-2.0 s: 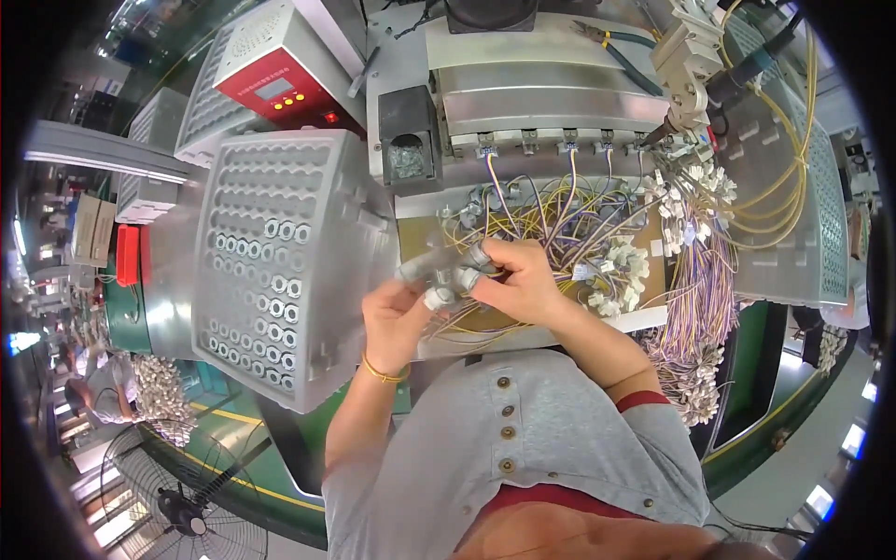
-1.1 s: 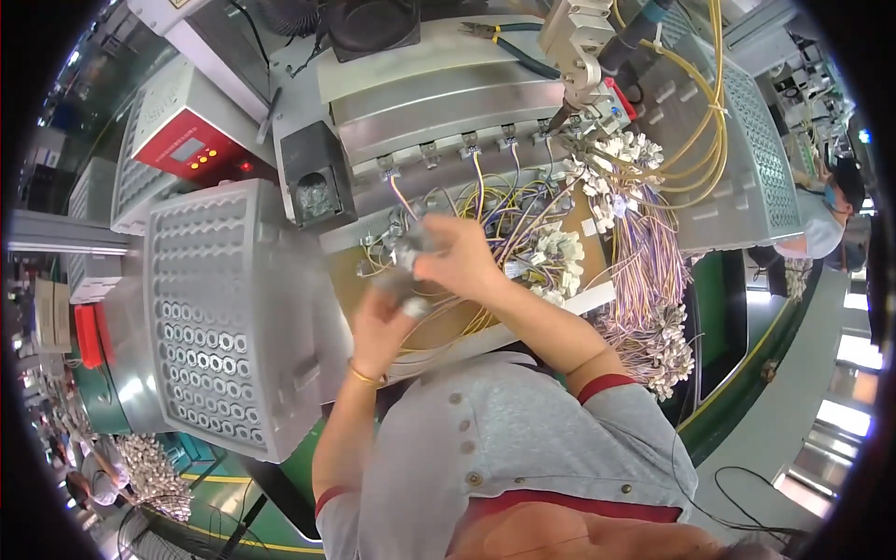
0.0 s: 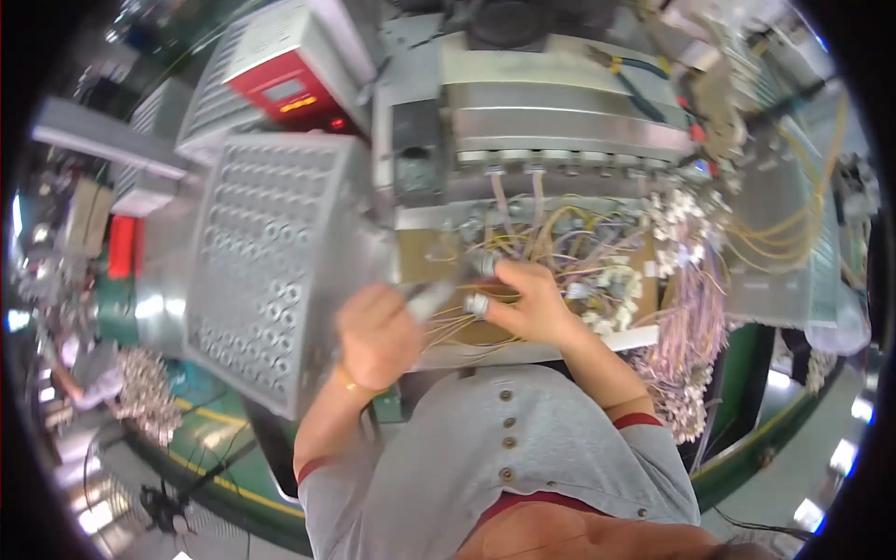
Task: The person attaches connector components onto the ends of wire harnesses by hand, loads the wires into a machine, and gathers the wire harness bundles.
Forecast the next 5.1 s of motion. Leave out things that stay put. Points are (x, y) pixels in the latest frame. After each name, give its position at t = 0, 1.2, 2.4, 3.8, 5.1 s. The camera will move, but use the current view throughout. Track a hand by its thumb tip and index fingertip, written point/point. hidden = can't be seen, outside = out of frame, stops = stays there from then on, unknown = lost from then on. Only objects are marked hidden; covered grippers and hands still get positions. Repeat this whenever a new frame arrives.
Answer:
purple and yellow wire harness: (497, 287) (506, 291) (576, 232) (577, 205) (577, 205)
small ring-shaped connector component: hidden (456, 290) (574, 189) (574, 163) hidden
small ring-shaped connector component: hidden hidden hidden (400, 277) (490, 293)
left hand: (410, 311)/(428, 289) (453, 306)/(448, 270) (473, 327)/(483, 317) (400, 277)/(397, 252) (480, 313)/(481, 279)
right hand: (495, 276)/(494, 263) (482, 290)/(490, 284) (582, 190)/(576, 188) (486, 282)/(489, 280) (503, 300)/(512, 295)

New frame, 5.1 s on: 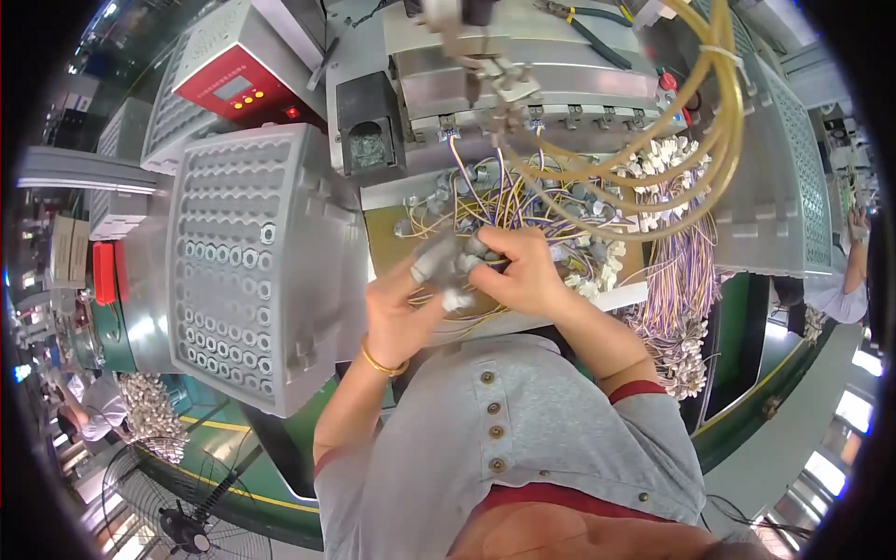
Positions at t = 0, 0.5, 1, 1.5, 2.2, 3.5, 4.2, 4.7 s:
purple and yellow wire harness: (493, 263) (508, 249) (576, 186) (580, 156) stops
purple and yellow wire harness: hidden hidden hidden hidden (486, 272) (506, 254) (597, 184) (604, 181)
small ring-shaped connector component: (459, 262) (481, 248) (585, 146) hidden hidden hidden hidden hidden
small ring-shaped connector component: hidden hidden hidden hidden (253, 238) (465, 247) (609, 142) (610, 138)
left hand: (451, 284)/(448, 249) (473, 274)/(474, 237) (456, 297)/(465, 288) (365, 296)/(368, 280) (260, 243)/(247, 235) (454, 252)/(461, 224) (432, 263)/(433, 238) (374, 283)/(376, 264)
right hand: (474, 268)/(484, 262) (499, 238)/(494, 227) (590, 147)/(589, 154) (595, 159)/(598, 175) (461, 281)/(463, 279) (479, 258)/(480, 249) (617, 148)/(613, 152) (604, 143)/(610, 159)

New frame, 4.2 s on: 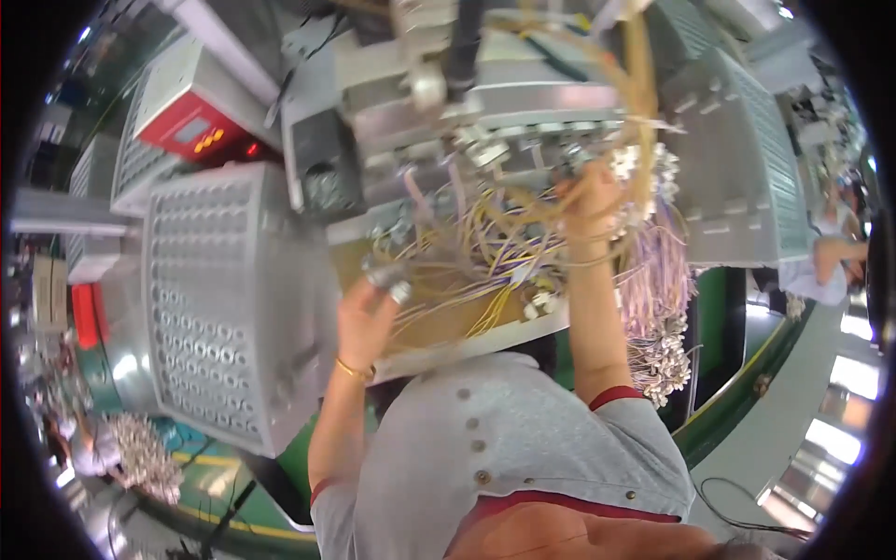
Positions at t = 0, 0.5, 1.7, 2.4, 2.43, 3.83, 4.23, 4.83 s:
purple and yellow wire harness: (564, 200) (571, 198) (579, 169) (579, 169) (579, 169) (579, 169) (579, 169) hidden
purple and yellow wire harness: hidden hidden (464, 342) (457, 308) (459, 308) (512, 302) (627, 211) (602, 191)
small ring-shaped connector component: hidden hidden hidden (391, 306) (396, 305) (464, 286) (545, 213) (618, 145)
left hand: (402, 294)/(401, 269) (347, 315)/(348, 296) (163, 289)/(151, 287) (391, 319)/(383, 286) (395, 319)/(387, 286) (453, 287)/(459, 266) (482, 278)/(498, 246) (409, 310)/(415, 292)
right hand: (583, 162)/(579, 167) (570, 159)/(576, 174) (443, 351)/(430, 339) (431, 301)/(438, 297) (433, 303)/(439, 297) (472, 293)/(464, 280) (625, 178)/(624, 179) (609, 147)/(601, 161)

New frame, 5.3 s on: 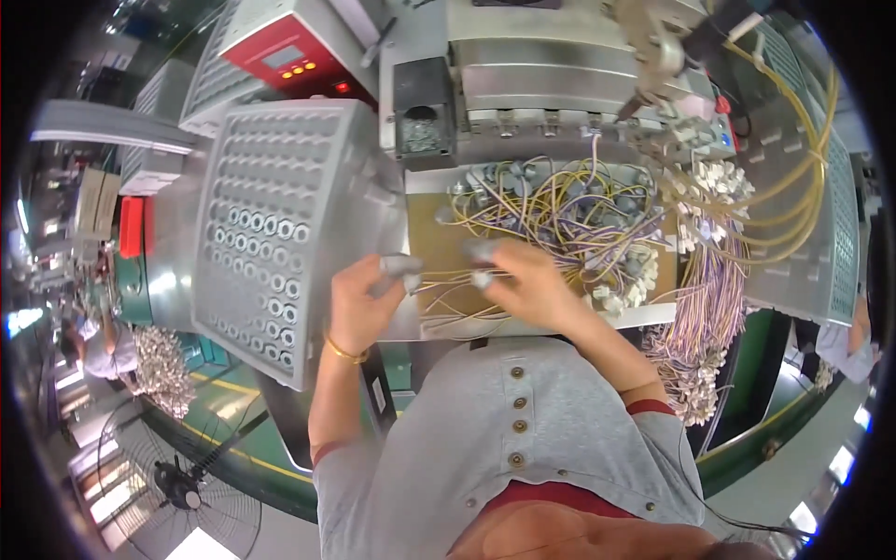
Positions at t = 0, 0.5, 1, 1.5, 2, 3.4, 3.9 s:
purple and yellow wire harness: (498, 273) (509, 259) (491, 260) (502, 268) (488, 255) (516, 174) (516, 174)
purple and yellow wire harness: hidden hidden hidden hidden hidden (474, 275) (502, 258)
small ring-shaped connector component: hidden (229, 223) (416, 263) (466, 269) (451, 244) (506, 127) (506, 127)
left hand: (403, 280)/(412, 262) (232, 223)/(221, 222) (416, 275)/(409, 240) (457, 281)/(455, 246) (443, 253)/(451, 226) (399, 277)/(397, 259) (250, 224)/(234, 218)
right hand: (495, 274)/(488, 258) (484, 259)/(479, 254) (473, 259)/(482, 260) (481, 267)/(494, 264) (469, 252)/(470, 248) (460, 277)/(467, 268) (476, 262)/(476, 252)

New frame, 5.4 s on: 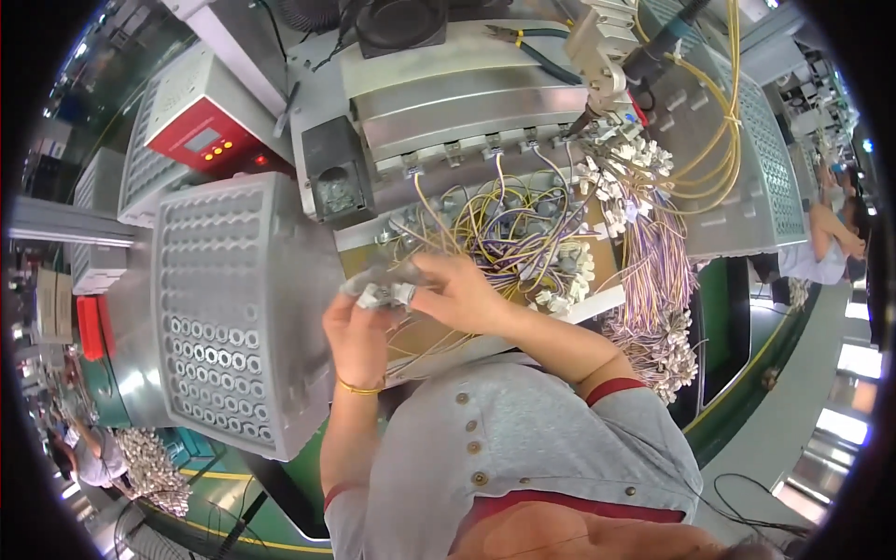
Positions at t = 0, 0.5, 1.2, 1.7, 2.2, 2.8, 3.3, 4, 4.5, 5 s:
purple and yellow wire harness: (431, 287) (477, 231) (468, 198) stops
purple and yellow wire harness: hidden hidden hidden (430, 302) (442, 285) (448, 297) (442, 299) (517, 213) (508, 199) (510, 185)
small ring-shaped connector component: (385, 284) (465, 185) (462, 151) (462, 151) (462, 151) hidden hidden hidden hidden hidden
small ring-shaped connector component: hidden hidden hidden hidden (257, 307) (395, 310) (409, 302) (509, 168) hidden hidden
left hand: (374, 290)/(377, 271) (353, 313)/(346, 292) (361, 339)/(354, 327) (264, 316)/(254, 300) (265, 315)/(251, 290) (397, 324)/(383, 287) (395, 309)/(395, 289) (381, 355)/(377, 345) (362, 335)/(361, 322) (336, 329)/(329, 315)
right hand: (405, 296)/(405, 287) (474, 190)/(472, 194) (487, 184)/(483, 189) (418, 311)/(398, 298) (414, 291)/(419, 288) (425, 304)/(426, 295) (417, 313)/(423, 310) (523, 174)/(524, 181) (513, 164)/(516, 180) (433, 321)/(427, 313)

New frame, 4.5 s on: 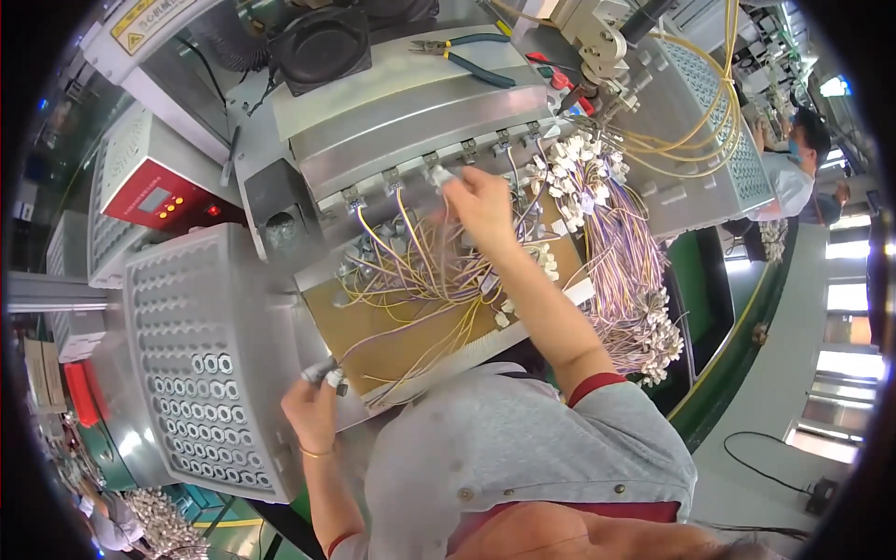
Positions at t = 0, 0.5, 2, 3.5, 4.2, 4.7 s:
purple and yellow wire harness: hidden (396, 353) (413, 331) (487, 208) (480, 194) (473, 183)
small ring-shaped connector component: hidden hidden (384, 339) (484, 164) hidden hidden
small ring-shaped connector component: hidden hidden hidden hidden (204, 376) (334, 356)
left hand: (335, 374)/(331, 361) (306, 374)/(296, 362) (390, 357)/(369, 322) (338, 377)/(345, 364) (212, 375)/(196, 370) (337, 365)/(318, 335)
right hand: (451, 180)/(456, 196) (397, 352)/(389, 345) (408, 332)/(419, 322) (489, 160)/(483, 172) (406, 341)/(396, 339) (381, 334)/(381, 331)

